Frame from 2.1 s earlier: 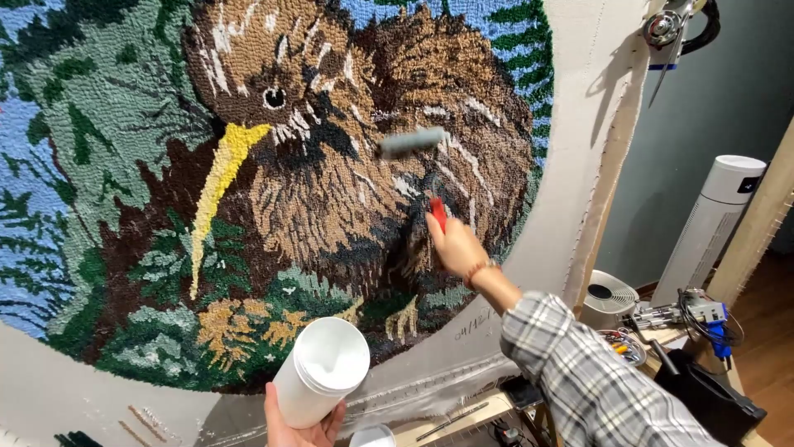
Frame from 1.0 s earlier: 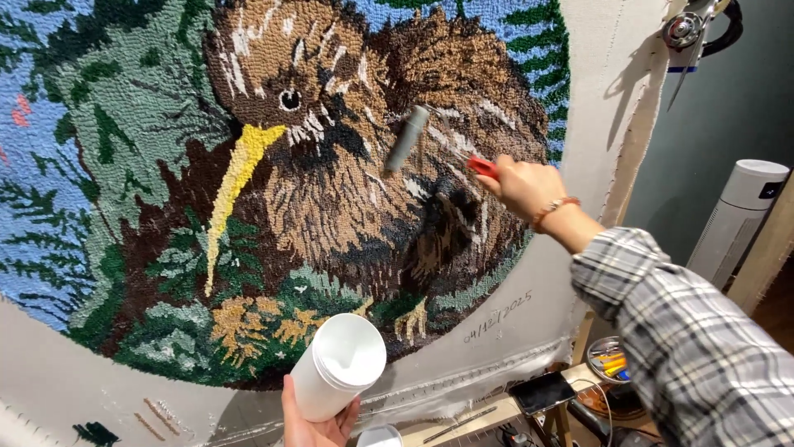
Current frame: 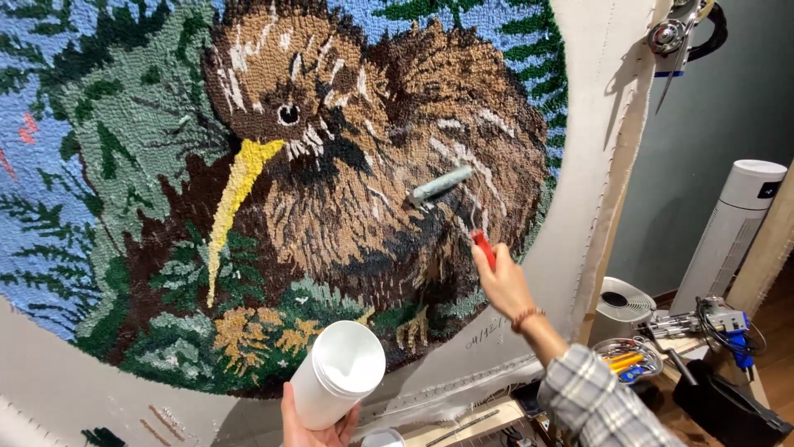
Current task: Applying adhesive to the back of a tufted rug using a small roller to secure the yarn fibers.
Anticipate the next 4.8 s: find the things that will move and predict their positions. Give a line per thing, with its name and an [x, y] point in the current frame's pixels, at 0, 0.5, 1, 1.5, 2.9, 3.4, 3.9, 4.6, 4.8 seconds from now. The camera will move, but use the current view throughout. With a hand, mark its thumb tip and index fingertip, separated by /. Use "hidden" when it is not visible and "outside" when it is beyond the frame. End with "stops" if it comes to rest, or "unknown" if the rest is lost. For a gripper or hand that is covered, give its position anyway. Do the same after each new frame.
small paint roller with red handle: [469, 216] [472, 169] [470, 166] [477, 191] [476, 235] [483, 241] [471, 243] [475, 248] [422, 226]
white plastic glue jar: [337, 374] [337, 374] [353, 362] [361, 350] [349, 294] [349, 287] [352, 294] [333, 315] [336, 311]
left hand: [285, 382]/[324, 391] [285, 384]/[326, 392] [300, 371]/[335, 379] [308, 357]/[345, 368] [291, 290]/[337, 303] [292, 282]/[338, 295] [285, 286]/[326, 299] [270, 327]/[298, 323] [271, 320]/[301, 318]
right hand: [475, 250]/[479, 265] [475, 221]/[473, 207] [478, 215]/[473, 199] [488, 242]/[483, 228] [500, 291]/[491, 261] [518, 291]/[505, 262] [515, 294]/[497, 261] [517, 293]/[501, 268] [470, 272]/[452, 246]

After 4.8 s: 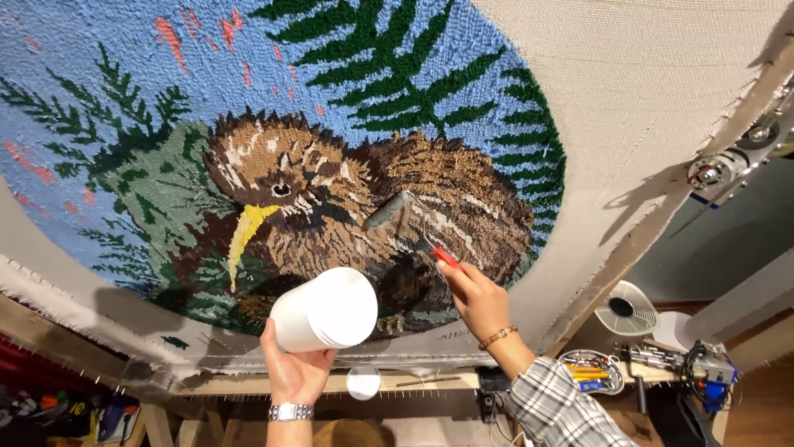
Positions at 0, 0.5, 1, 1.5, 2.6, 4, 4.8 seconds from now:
small paint roller with red handle: [422, 236] [457, 262] [478, 265] [458, 273] [410, 272] [384, 291] [322, 350]
white plastic glue jar: [324, 310] [301, 321] [285, 323] [289, 319] [284, 323] [281, 325] [296, 310]
left hand: [269, 321]/[300, 306] [241, 325]/[280, 310] [224, 325]/[263, 313] [230, 319]/[269, 312] [224, 325]/[264, 320] [221, 314]/[264, 307] [240, 300]/[282, 290]
right hand: [453, 287]/[441, 264] [506, 297]/[472, 274] [519, 301]/[500, 283] [492, 314]/[471, 295] [471, 294]/[437, 280] [438, 322]/[405, 306] [339, 426]/[329, 372]

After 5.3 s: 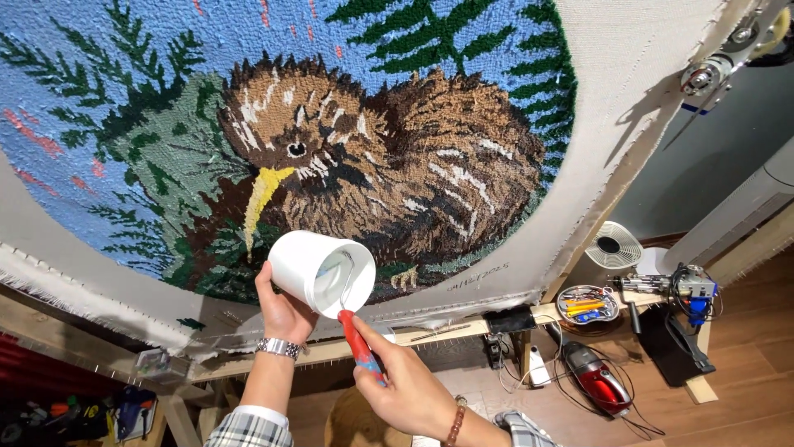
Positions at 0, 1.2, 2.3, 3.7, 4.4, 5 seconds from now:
small paint roller with red handle: [342, 305] [336, 301] [348, 300] [401, 306] [405, 303] [396, 305]
white plastic glue jar: [321, 271] [322, 264] [320, 251] [351, 261] [352, 264] [346, 267]
left hand: [267, 264]/[309, 251] [268, 255]/[309, 248] [265, 229]/[293, 226] [296, 257]/[323, 240] [299, 262]/[330, 247] [294, 268]/[327, 252]
right hand: [361, 369]/[345, 315] [346, 365]/[337, 306] [358, 364]/[353, 307] [426, 375]/[409, 314] [433, 368]/[405, 310] [423, 368]/[394, 310]

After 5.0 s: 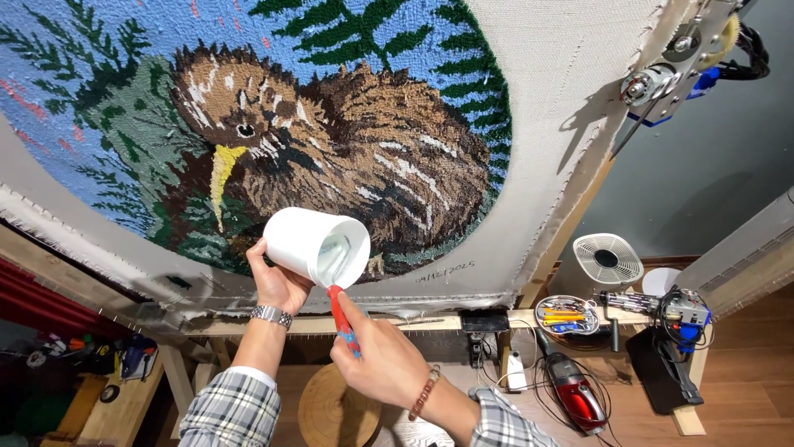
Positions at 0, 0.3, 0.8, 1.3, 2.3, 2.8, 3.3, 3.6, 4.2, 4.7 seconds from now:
small paint roller with red handle: [333, 284] [336, 285] [338, 280] [338, 284] [345, 279] [353, 262] [360, 259] [367, 248] [375, 222] [398, 201]
white plastic glue jar: [315, 247] [308, 245] [311, 240] [309, 246] [307, 241] [312, 243] [318, 243] [321, 233] [327, 218] [330, 217]
left hand: [262, 242]/[301, 231] [253, 243]/[290, 230] [257, 240]/[295, 226] [253, 247]/[290, 230] [255, 252]/[290, 237] [265, 261]/[302, 249] [268, 254]/[313, 255] [268, 247]/[321, 248] [274, 230]/[326, 231] [276, 229]/[326, 232]
right hand: [343, 344]/[335, 289] [349, 351]/[341, 290] [344, 349]/[346, 293] [349, 347]/[339, 290] [359, 349]/[354, 293] [397, 324]/[388, 288] [437, 289]/[417, 268] [445, 274]/[420, 251] [449, 245]/[428, 223] [446, 273]/[433, 239]

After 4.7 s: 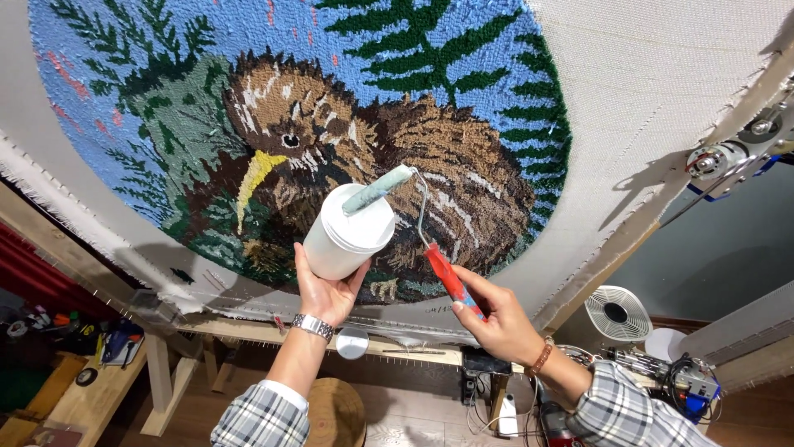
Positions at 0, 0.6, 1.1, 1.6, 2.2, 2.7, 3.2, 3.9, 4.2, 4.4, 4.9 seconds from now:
small paint roller with red handle: [421, 227] [410, 230] [402, 240] [412, 236] [452, 193] [448, 162] [448, 174] [487, 181] [508, 167] [510, 172] [504, 185]
white plastic glue jar: [347, 232] [339, 240] [339, 240] [350, 242] [347, 251] [346, 250] [346, 254] [348, 259] stops
left hand: [292, 237]/[341, 246] [287, 252]/[325, 247] [286, 253]/[325, 248] [296, 254]/[335, 250] [289, 256]/[337, 268] [293, 260]/[330, 257] [292, 263]/[330, 260] [296, 267]/[333, 266] stops
right hand: [460, 309]/[451, 272] [456, 284]/[427, 269] [468, 273]/[422, 275] [496, 273]/[446, 276] [459, 262]/[459, 258] [463, 217]/[478, 216] [462, 229]/[477, 224] [491, 239]/[502, 237] [505, 226]/[515, 225] [507, 232]/[516, 233] [503, 242]/[516, 243]

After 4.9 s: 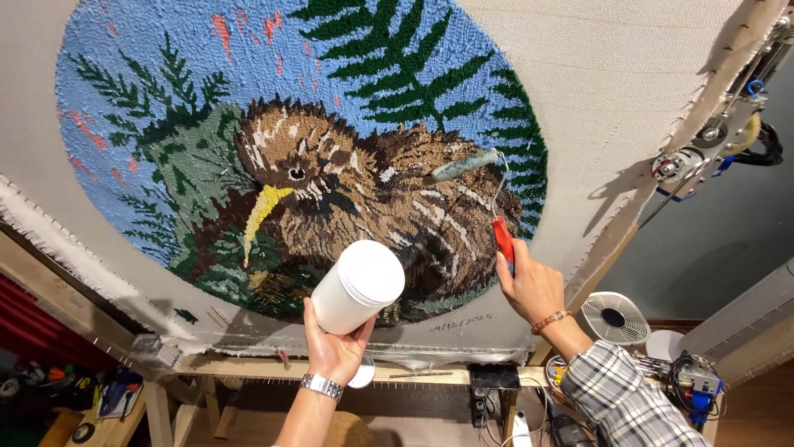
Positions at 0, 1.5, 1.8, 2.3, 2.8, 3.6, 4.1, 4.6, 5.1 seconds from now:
small paint roller with red handle: [494, 202] [507, 240] [506, 236] [517, 219] [507, 226] [506, 211] [490, 174] [484, 194] [527, 156]
right hand: [498, 256]/[511, 256] [483, 282]/[472, 287] [482, 277]/[467, 281] [503, 255]/[488, 264] [480, 278]/[464, 286] [476, 257]/[463, 252] [466, 219]/[458, 221] [459, 246]/[453, 249] [512, 218]/[509, 212]

